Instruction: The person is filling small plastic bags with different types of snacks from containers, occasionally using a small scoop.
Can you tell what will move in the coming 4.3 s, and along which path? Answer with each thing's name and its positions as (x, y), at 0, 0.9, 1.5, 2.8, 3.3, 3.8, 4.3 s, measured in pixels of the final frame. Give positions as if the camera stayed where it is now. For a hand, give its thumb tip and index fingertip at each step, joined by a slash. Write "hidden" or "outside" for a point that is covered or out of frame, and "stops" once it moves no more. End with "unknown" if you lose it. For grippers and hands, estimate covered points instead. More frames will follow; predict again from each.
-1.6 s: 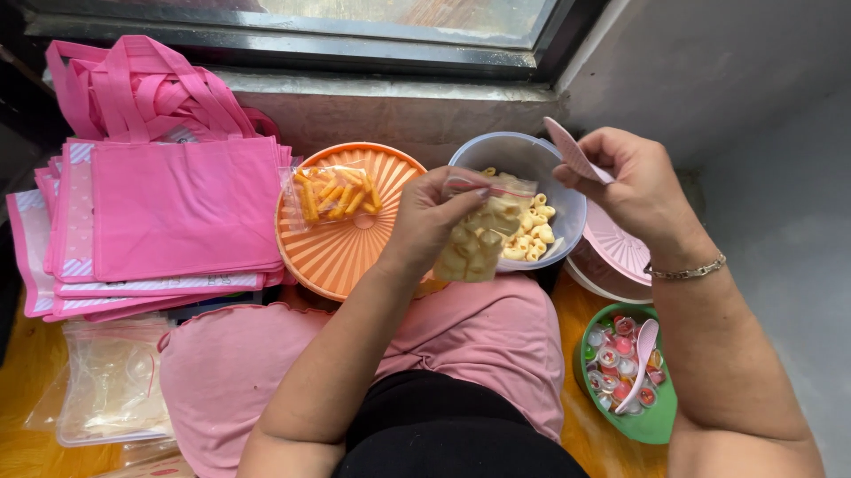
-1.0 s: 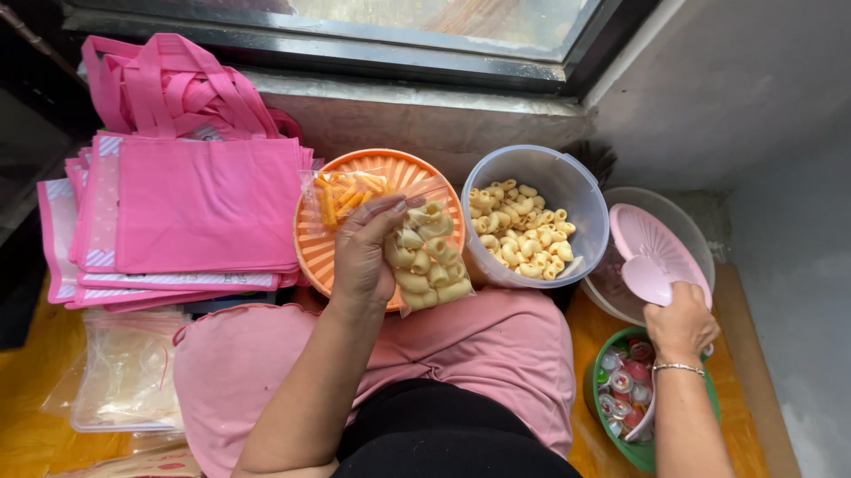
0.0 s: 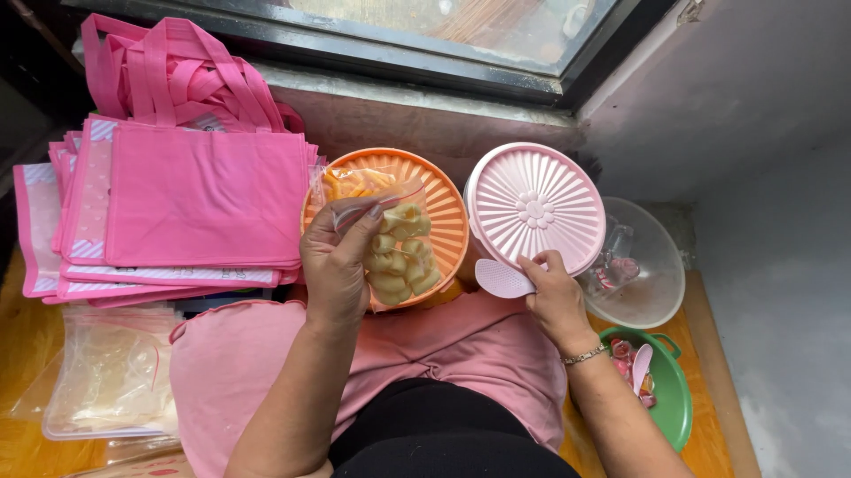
zip bag of pale tube snacks: (396, 250) (368, 223) (421, 229) (451, 269) (440, 276) (436, 266) (441, 272)
lilac plastic rice scoop: (509, 280) (509, 172) (543, 221) (556, 238) stops
left hand: (379, 206)/(372, 200) (350, 188)/(343, 182) (423, 216)/(421, 207) (439, 263)/(439, 262) (435, 265)/(435, 264) (422, 254)/(417, 255) (438, 262)/(433, 262)
right hand: (534, 291)/(520, 260) (531, 175)/(532, 183) (517, 222)/(554, 195) (455, 268)/(463, 251) (445, 268)/(450, 267) (457, 256)/(461, 253) (445, 259)/(451, 256)

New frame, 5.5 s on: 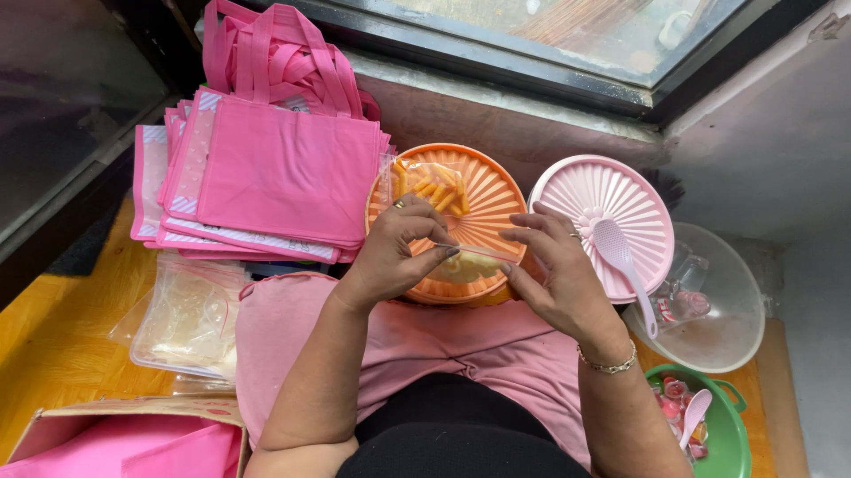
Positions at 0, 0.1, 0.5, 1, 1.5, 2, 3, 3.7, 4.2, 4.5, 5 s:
zip bag of pale tube snacks: (468, 263) (469, 268) (465, 274) (472, 264) (489, 259) (477, 234) (422, 231) (413, 233) stops
left hand: (459, 247)/(455, 249) (466, 252)/(462, 254) (464, 260)/(455, 256) (454, 250)/(452, 251) (480, 283)/(490, 235) (483, 253)/(467, 211) (396, 211)/(383, 185) (218, 273)/(218, 271) (249, 347)/(228, 342) (250, 348)/(230, 359) (215, 315)/(197, 322)
right hand: (498, 267)/(500, 243) (483, 271)/(486, 243) (483, 255)/(490, 256) (500, 249)/(508, 250) (541, 235)/(543, 237) (486, 269)/(488, 244) (453, 254)/(474, 222) (465, 279)/(471, 269) (460, 278)/(462, 270) (450, 286)/(454, 276) (377, 319)/(374, 314)

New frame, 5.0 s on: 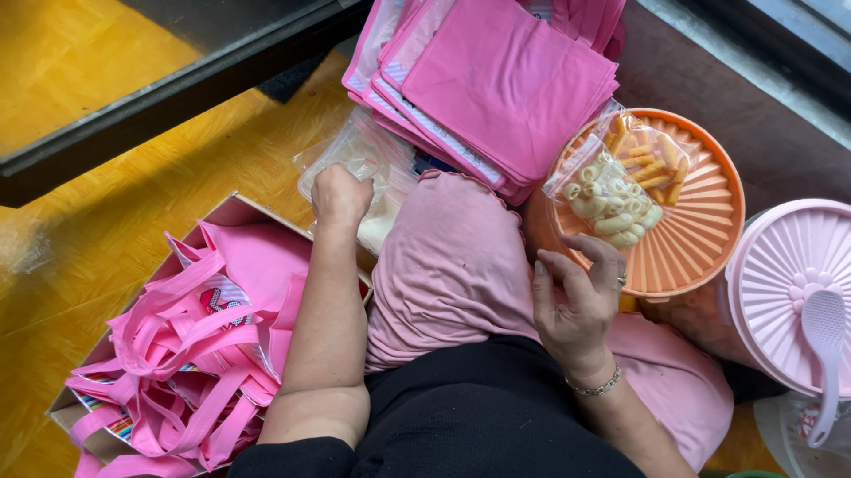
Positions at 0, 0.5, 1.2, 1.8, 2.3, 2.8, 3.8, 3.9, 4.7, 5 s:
pink plastic rice scoop: outside outside outside outside outside outside outside outside outside (691, 457)
small clear zip bag: (362, 162) (369, 144) (523, 225) (610, 303) (684, 350) (700, 380) (699, 420) (704, 428) (706, 442) (703, 439)
left hand: (368, 183)/(350, 181) (362, 151)/(353, 148) (511, 183)/(492, 154) (566, 296)/(564, 292) (642, 364)/(648, 341) (669, 355)/(665, 340) (703, 466)/(730, 384) (706, 465)/(748, 395) (703, 470)/(744, 430) (697, 463)/(742, 428)
right hand: (543, 258)/(544, 252) (545, 258)/(544, 250) (535, 246)/(529, 241) (625, 389)/(676, 309) (711, 354)/(698, 368) (753, 403)/(727, 418) outside outside outside (665, 472)/(675, 457)

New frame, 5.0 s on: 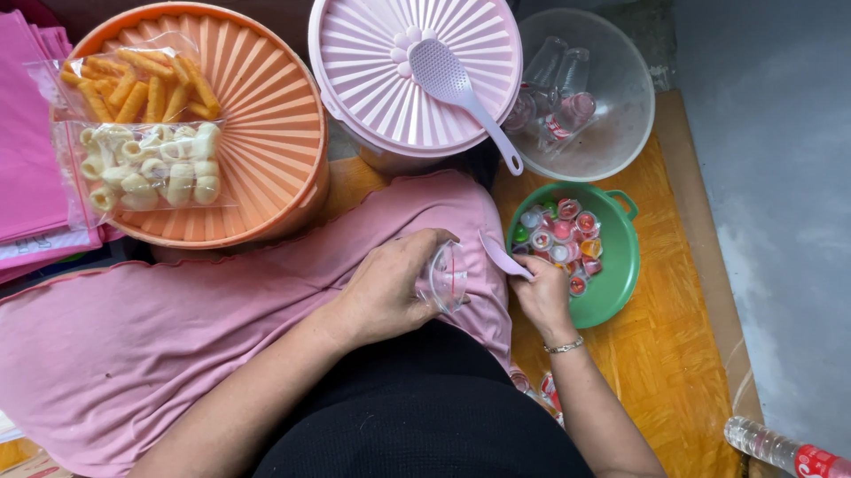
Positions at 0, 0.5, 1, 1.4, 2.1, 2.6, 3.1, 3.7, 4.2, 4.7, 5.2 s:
pink plastic rice scoop: (501, 256) (602, 258) (564, 263) (585, 257) (561, 267) (575, 241) (352, 42) (457, 56) (594, 240) (563, 230) (560, 242)
small clear zip bag: (443, 275) (455, 273) (443, 264) (440, 262) (417, 249) (369, 202) (310, 118) (261, 117) (249, 131) (255, 133) (257, 132)
clear mini jelly cup: hidden hidden hidden hidden (552, 266) (576, 244) (349, 53) (255, 108) hidden hidden hidden
left hand: (454, 297)/(459, 235) (469, 294)/(470, 232) (453, 289)/(459, 222) (453, 284)/(454, 218) (433, 273)/(432, 201) (389, 221)/(364, 147) (344, 137)/(280, 61) (304, 131)/(240, 73) (296, 135)/(216, 78) (306, 144)/(207, 68) (307, 147)/(210, 71)
right hand: (511, 274)/(506, 258) (629, 276)/(628, 270) (586, 277)/(584, 272) (608, 277)/(608, 273) (586, 277)/(580, 274) (619, 241)/(608, 241) (427, 29)/(429, 24) (546, 76)/(543, 73) (623, 264)/(625, 253) (584, 262)/(589, 245) (579, 265)/(577, 259)

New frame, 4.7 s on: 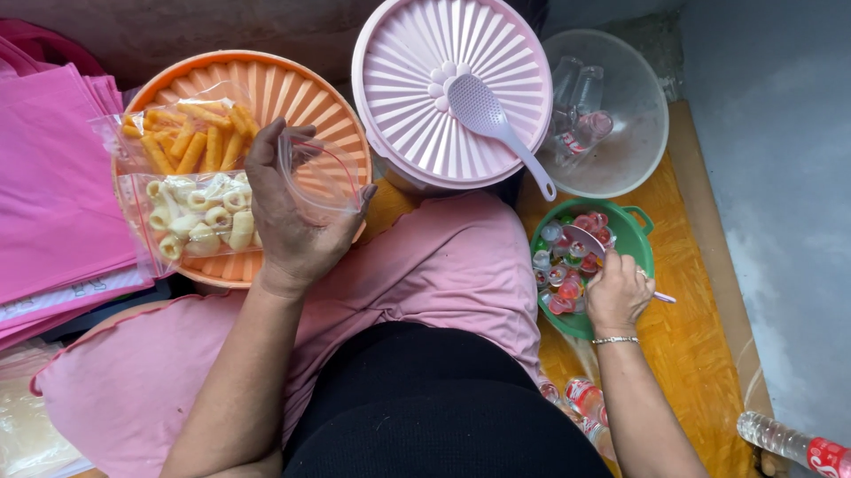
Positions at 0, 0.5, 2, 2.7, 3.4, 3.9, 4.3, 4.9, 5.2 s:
pink plastic rice scoop: (586, 242) (581, 252) (316, 119) (388, 56) (362, 105) (338, 143) (362, 133) (374, 137) (313, 148)
small clear zip bag: (320, 179) (322, 177) (295, 155) (328, 119) (300, 149) (290, 166) (295, 171) (313, 161) (333, 201)
clear mini jelly cup: hidden hidden hidden (292, 206) (259, 201) (241, 199) (297, 223) (291, 215) (296, 222)
red mini jelly cup: hidden (569, 246) hidden (298, 160) (280, 180) (261, 174) (269, 177) (264, 173) (308, 194)
left hand: (365, 185)/(280, 122) (366, 187)/(281, 124) (366, 172)/(291, 110) (295, 180)/(328, 127) (329, 219)/(322, 151) (322, 194)/(304, 137) (287, 186)/(305, 138) (292, 172)/(243, 89) (399, 237)/(266, 101)
right hand: (605, 270)/(609, 254) (597, 272)/(595, 267) (307, 189)/(324, 104) (338, 121)/(349, 90) (401, 123)/(345, 107) (395, 131)/(336, 128) (411, 129)/(365, 123) (382, 148)/(360, 156) (377, 166)/(353, 172)

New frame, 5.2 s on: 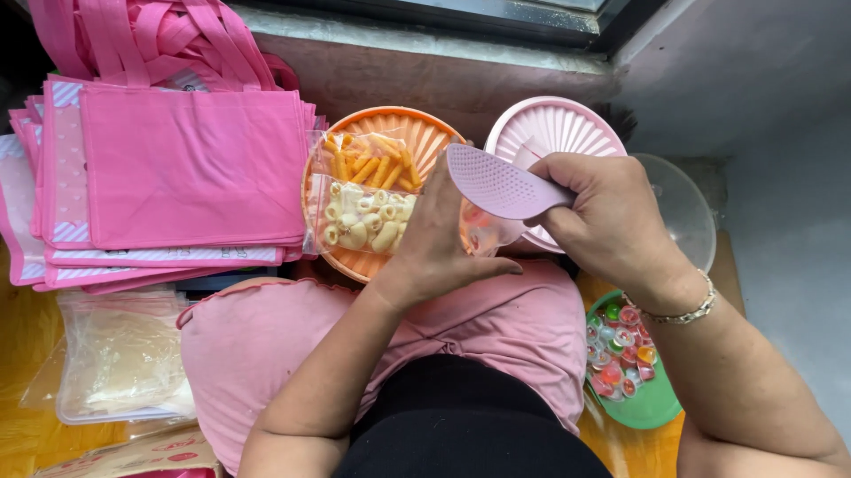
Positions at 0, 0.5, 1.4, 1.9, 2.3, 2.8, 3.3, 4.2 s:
pink plastic rice scoop: (503, 185) (477, 186) (713, 252) (677, 343) (641, 334) (608, 327) (617, 324) (631, 340)
small clear zip bag: (492, 226) (478, 235) (470, 202) (455, 213) (448, 215) (441, 202) (454, 217) (454, 222)
left hand: (520, 269)/(465, 147) (478, 255)/(500, 197) (481, 220)/(463, 188) (477, 221)/(455, 199) (474, 221)/(449, 198) (477, 213)/(456, 196) (480, 226)/(456, 197) (478, 227)/(455, 205)
right hand: (546, 207)/(527, 207) (494, 215)/(490, 172) (685, 306)/(705, 247) (698, 370)/(696, 359) (656, 360)/(659, 349) (622, 353)/(616, 345) (636, 342)/(634, 337) (647, 360)/(644, 353)

